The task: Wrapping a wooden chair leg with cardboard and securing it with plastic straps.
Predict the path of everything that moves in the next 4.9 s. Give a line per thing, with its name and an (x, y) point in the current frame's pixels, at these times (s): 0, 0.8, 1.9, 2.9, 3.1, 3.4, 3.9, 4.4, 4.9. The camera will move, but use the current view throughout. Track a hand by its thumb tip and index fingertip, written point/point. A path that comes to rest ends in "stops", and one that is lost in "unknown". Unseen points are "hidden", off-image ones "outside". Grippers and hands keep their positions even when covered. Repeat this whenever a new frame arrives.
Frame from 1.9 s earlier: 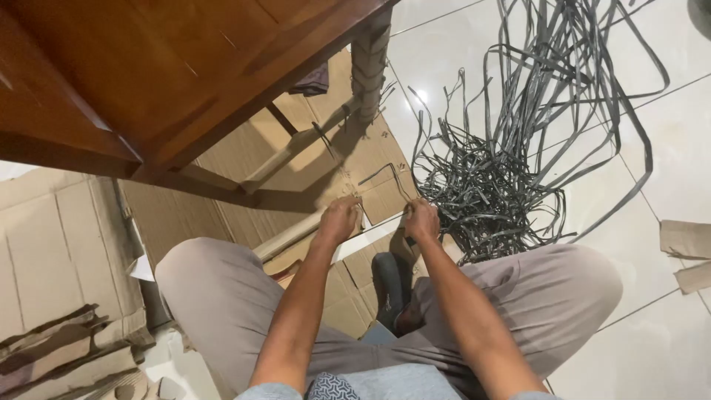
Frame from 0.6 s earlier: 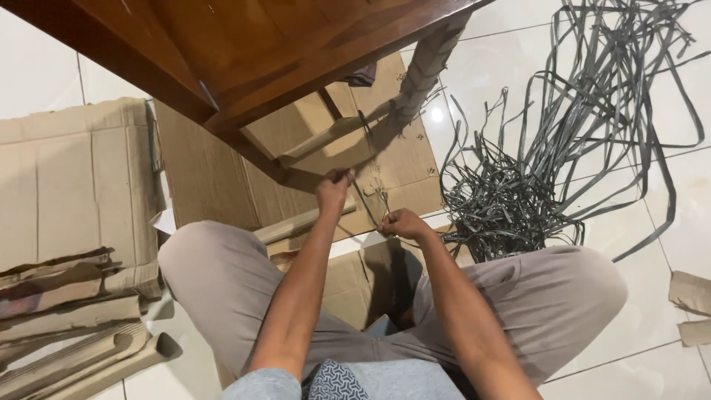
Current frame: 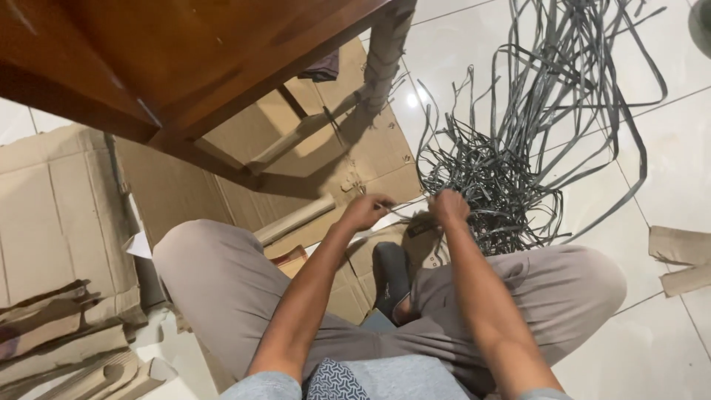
dark grey plastic strap: (398, 211) (382, 218) (380, 214) (383, 211) (376, 211) (367, 205) (361, 209) (334, 171) (319, 169)
left hand: (387, 212)/(393, 204) (365, 216)/(365, 199) (366, 222)/(367, 208) (384, 231)/(386, 219) (366, 216)/(366, 209) (351, 212)/(351, 211) (353, 210)/(352, 207) (317, 162)/(319, 155) (307, 154)/(303, 153)
right hand: (428, 200)/(434, 204) (422, 196)/(436, 194) (453, 212)/(479, 200) (411, 169)/(412, 165) (396, 198)/(396, 189) (400, 193)/(403, 190) (374, 207)/(376, 206) (351, 177)/(350, 184) (333, 175)/(339, 179)

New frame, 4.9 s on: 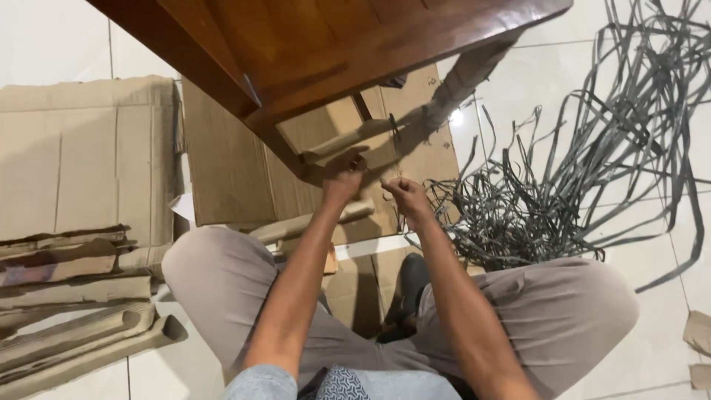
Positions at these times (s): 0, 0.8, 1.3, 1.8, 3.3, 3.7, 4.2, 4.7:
dark grey plastic strap: (373, 174) (357, 160) (358, 162) (355, 167) (354, 154) (358, 157) (358, 149) (360, 148)
left hand: (367, 158)/(364, 156) (350, 146)/(345, 149) (343, 138)/(338, 134) (351, 141)/(340, 145) (357, 155)/(357, 150) (357, 159)/(358, 156) (355, 154)/(356, 149) (366, 152)/(360, 141)
right hand: (384, 184)/(389, 189) (367, 161)/(363, 157) (373, 164)/(362, 159) (360, 174)/(354, 173) (354, 157)/(353, 154) (361, 151)/(360, 147) (361, 155)/(361, 157) (364, 152)/(360, 154)

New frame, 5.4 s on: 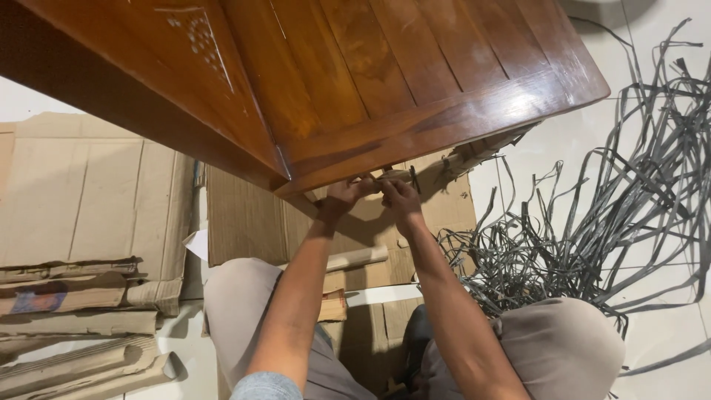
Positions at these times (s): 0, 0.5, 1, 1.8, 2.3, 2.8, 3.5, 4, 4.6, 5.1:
left hand: (378, 183)/(375, 181) (368, 176)/(362, 176) (352, 175)/(359, 168) (362, 177)/(359, 164) (371, 182)/(366, 173) (377, 188)/(376, 183) (376, 188)/(376, 183) (374, 186)/(376, 181) (379, 185)/(377, 179) (375, 178)/(373, 178)

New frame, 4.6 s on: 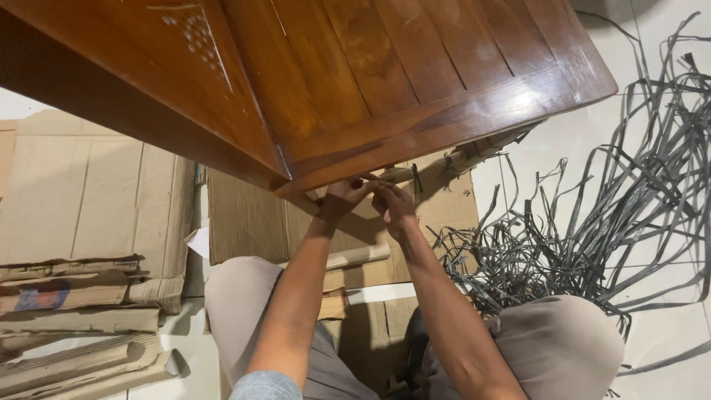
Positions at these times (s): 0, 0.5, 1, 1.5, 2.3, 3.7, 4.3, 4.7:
dark grey plastic strap: hidden hidden hidden hidden (423, 248) (398, 227) (402, 234) (393, 240)
left hand: (378, 186)/(376, 180) (374, 179)/(372, 179) (369, 172)/(360, 174) (373, 172)/(364, 169) (390, 215)/(390, 210) (392, 228)/(390, 228) (397, 238)/(393, 233) (381, 246)/(384, 240)
right hand: (376, 185)/(373, 181) (377, 193)/(377, 189) (375, 198)/(376, 200) (378, 211)/(378, 210) (423, 251)/(425, 250) (399, 262)/(391, 248) (413, 235)/(413, 235) (405, 225)/(405, 223)

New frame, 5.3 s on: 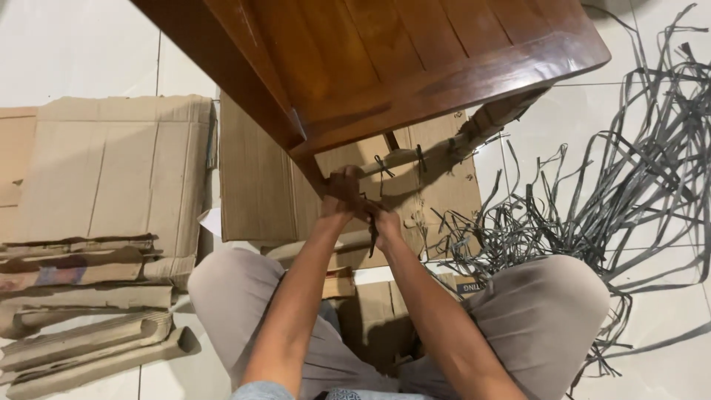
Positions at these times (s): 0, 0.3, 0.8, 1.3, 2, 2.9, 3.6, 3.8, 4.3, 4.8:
dark grey plastic strap: (371, 222) (362, 210) (362, 203) (359, 189) (355, 177) (359, 177) (362, 184) (359, 186) (361, 182) (365, 178)
left hand: (358, 172)/(345, 164) (360, 180)/(355, 178) (359, 162)/(353, 171) (355, 162)/(353, 163) (357, 171)/(353, 172) (360, 180)/(359, 175) (366, 175)/(357, 176) (373, 167)/(352, 180) (363, 173)/(363, 170) (364, 176)/(366, 173)
right hand: (366, 204)/(369, 205) (360, 186)/(362, 187) (361, 187)/(363, 188) (360, 193)/(359, 194) (353, 175)/(358, 183) (363, 171)/(366, 186) (362, 190)/(365, 184) (363, 205)/(359, 205) (359, 197)/(362, 198) (361, 188)/(364, 185)

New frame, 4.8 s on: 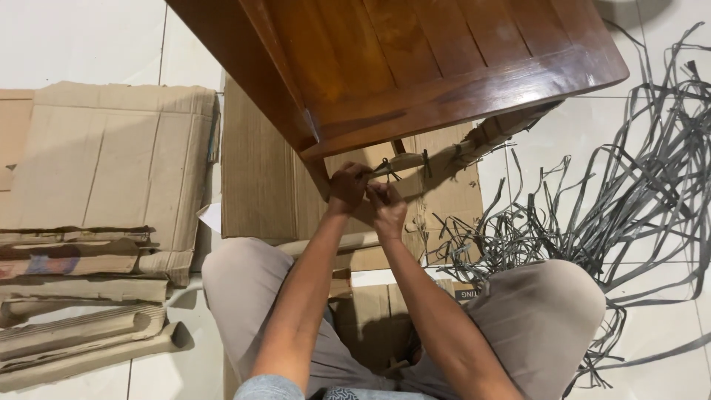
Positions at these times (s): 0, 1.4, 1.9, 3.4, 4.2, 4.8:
left hand: (368, 175)/(370, 172) (368, 173)/(370, 169) (366, 166)/(368, 160) (369, 162)/(362, 159) (366, 171)/(370, 163) (367, 173)/(364, 172)
right hand: (367, 189)/(371, 185) (367, 181)/(370, 178) (371, 177)/(365, 177) (370, 165)/(368, 165) (370, 172)/(370, 175) (372, 172)/(375, 178)

